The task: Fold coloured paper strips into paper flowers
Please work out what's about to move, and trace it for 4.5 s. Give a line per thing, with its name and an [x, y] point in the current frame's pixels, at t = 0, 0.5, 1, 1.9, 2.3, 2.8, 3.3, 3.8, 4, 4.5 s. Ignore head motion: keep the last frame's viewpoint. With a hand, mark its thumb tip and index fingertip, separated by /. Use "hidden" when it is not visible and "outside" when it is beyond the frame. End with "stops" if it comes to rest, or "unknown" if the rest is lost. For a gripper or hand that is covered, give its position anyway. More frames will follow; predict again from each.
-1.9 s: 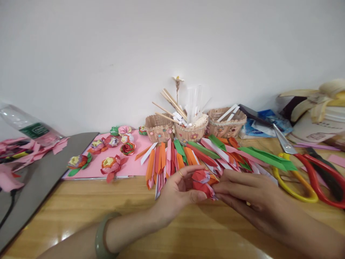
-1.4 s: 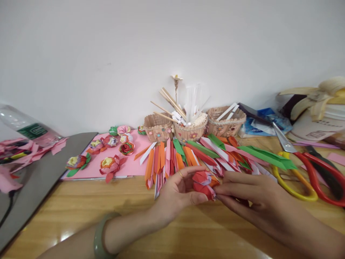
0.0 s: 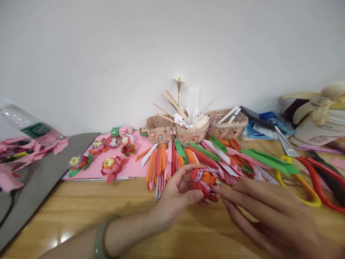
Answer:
red, lilac and orange paper flower: [205, 184] [208, 193] [207, 199] [204, 190] [202, 188] [204, 189] [203, 188] [202, 187] [203, 189] [204, 192]
left hand: [206, 194]/[202, 169] [197, 185]/[206, 169] [195, 177]/[214, 183] [203, 190]/[207, 171] [207, 196]/[207, 171] [208, 196]/[209, 172] [212, 198]/[209, 173] [212, 199]/[208, 173] [213, 201]/[209, 174] [214, 202]/[211, 177]
right hand: [237, 198]/[220, 197] [228, 194]/[220, 194] [223, 197]/[218, 202] [221, 191]/[216, 196] [222, 192]/[215, 197] [226, 189]/[216, 190] [223, 187]/[216, 196] [214, 190]/[209, 196] [212, 193]/[214, 206] [219, 194]/[215, 207]

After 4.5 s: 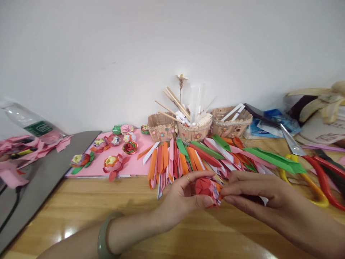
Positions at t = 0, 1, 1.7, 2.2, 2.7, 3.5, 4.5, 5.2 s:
left hand: [217, 201]/[215, 175] [215, 198]/[212, 174] [208, 192]/[209, 169] [205, 188]/[209, 169] [197, 175]/[212, 170] [212, 200]/[207, 165] [215, 201]/[208, 168] [218, 207]/[209, 171]
right hand: [222, 193]/[218, 206] [217, 193]/[223, 206] [221, 188]/[219, 192] [233, 190]/[220, 191] [226, 189]/[217, 190] [225, 184]/[221, 196] [227, 183]/[218, 194] [227, 184]/[220, 193]

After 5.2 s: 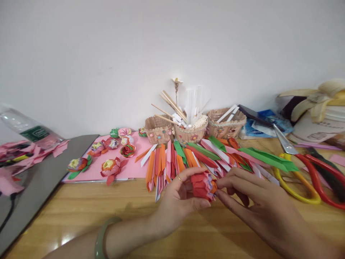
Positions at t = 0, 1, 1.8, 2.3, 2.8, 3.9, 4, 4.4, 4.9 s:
left hand: [213, 207]/[205, 172] [210, 199]/[202, 168] [212, 202]/[203, 170] [213, 202]/[204, 171] [215, 206]/[205, 172] [214, 205]/[205, 173] [215, 206]/[206, 174] [214, 203]/[204, 172] [211, 199]/[203, 170]
right hand: [221, 184]/[215, 193] [221, 182]/[211, 190] [215, 186]/[215, 198] [219, 182]/[213, 196] [216, 188]/[217, 201] [216, 186]/[216, 201] [215, 189]/[218, 202] [213, 188]/[211, 201] [216, 185]/[213, 196]

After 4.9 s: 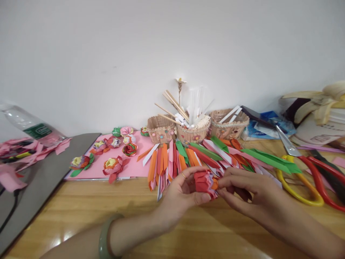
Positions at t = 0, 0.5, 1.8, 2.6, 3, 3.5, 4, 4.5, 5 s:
thin wooden toothpick: hidden [217, 176] [215, 187] hidden hidden hidden [215, 175] stops
left hand: [214, 199]/[206, 170] [210, 192]/[203, 166] [218, 207]/[207, 172] [211, 204]/[204, 163] [211, 207]/[204, 164] [212, 209]/[202, 163] [214, 208]/[203, 163] [214, 206]/[206, 166] [216, 208]/[210, 169]
right hand: [220, 185]/[216, 197] [229, 182]/[223, 179] [230, 197]/[218, 195] [222, 187]/[216, 190] [220, 183]/[215, 188] [213, 181]/[210, 186] [226, 181]/[217, 182] [228, 190]/[217, 187] [249, 207]/[212, 197]

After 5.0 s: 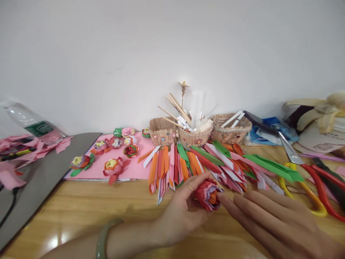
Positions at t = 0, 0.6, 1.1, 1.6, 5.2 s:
red, lilac and orange paper flower: [209, 195] [206, 191] [206, 192] [207, 193] [99, 162]
right hand: [252, 216]/[214, 204] [234, 200]/[217, 199] [226, 196]/[219, 195] [229, 198]/[219, 197] unknown

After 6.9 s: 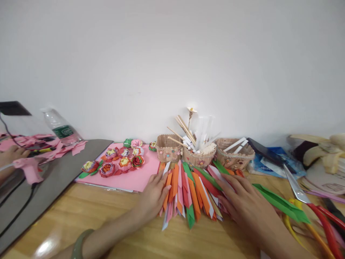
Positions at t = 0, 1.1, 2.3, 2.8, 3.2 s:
pile of folded coloured paper strips: [195, 191] [201, 194] [205, 193] [205, 193] [205, 197]
red folded paper strip: hidden hidden [216, 176] [211, 190] [190, 163]
left hand: [168, 184]/[171, 172] [182, 172]/[184, 162] [199, 192]/[203, 183] [198, 178]/[203, 180] [182, 164]/[183, 162]
right hand: [221, 194]/[214, 182] [227, 191]/[207, 179] [222, 182]/[217, 177] [222, 184]/[214, 183] [223, 184]/[219, 180]

